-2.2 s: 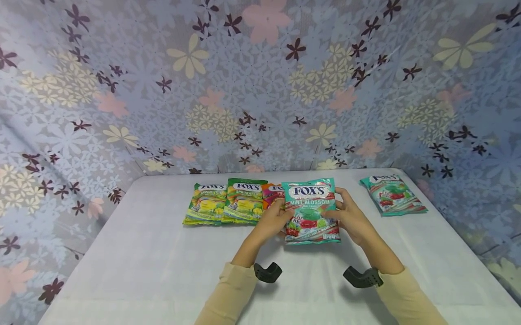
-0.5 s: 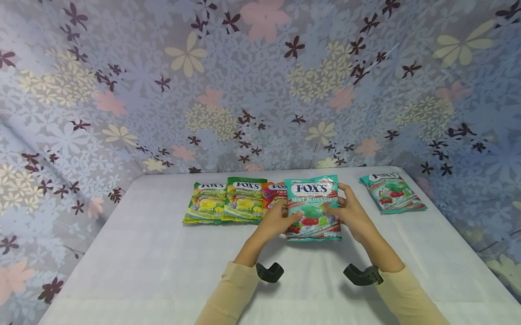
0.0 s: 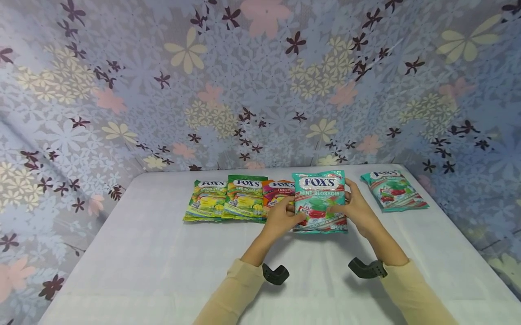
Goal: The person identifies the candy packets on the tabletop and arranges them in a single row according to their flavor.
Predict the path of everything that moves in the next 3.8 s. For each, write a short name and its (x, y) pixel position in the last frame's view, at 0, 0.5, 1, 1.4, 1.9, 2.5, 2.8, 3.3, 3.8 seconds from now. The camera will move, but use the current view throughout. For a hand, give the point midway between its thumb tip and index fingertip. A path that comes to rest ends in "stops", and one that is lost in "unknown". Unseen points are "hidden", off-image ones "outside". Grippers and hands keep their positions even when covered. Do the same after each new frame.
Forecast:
left hand: (308, 206) (318, 202) (318, 196) (317, 201) (315, 202) (315, 202) (317, 199) (349, 193) (368, 201)
right hand: (341, 191) (345, 188) (343, 188) (341, 190) (339, 191) (340, 192) (346, 192) (398, 178) (418, 185)

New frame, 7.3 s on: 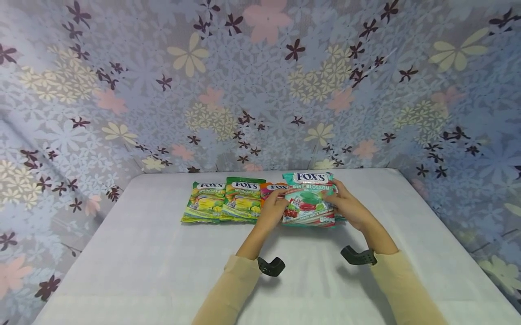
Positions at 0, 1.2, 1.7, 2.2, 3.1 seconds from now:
teal Fox's Mint Blossom candy packet: (309, 200) (307, 199) (312, 199) (316, 201) (352, 199)
left hand: (295, 193) (294, 193) (298, 196) (305, 204) (338, 199)
right hand: (332, 184) (330, 182) (334, 183) (339, 188) (370, 189)

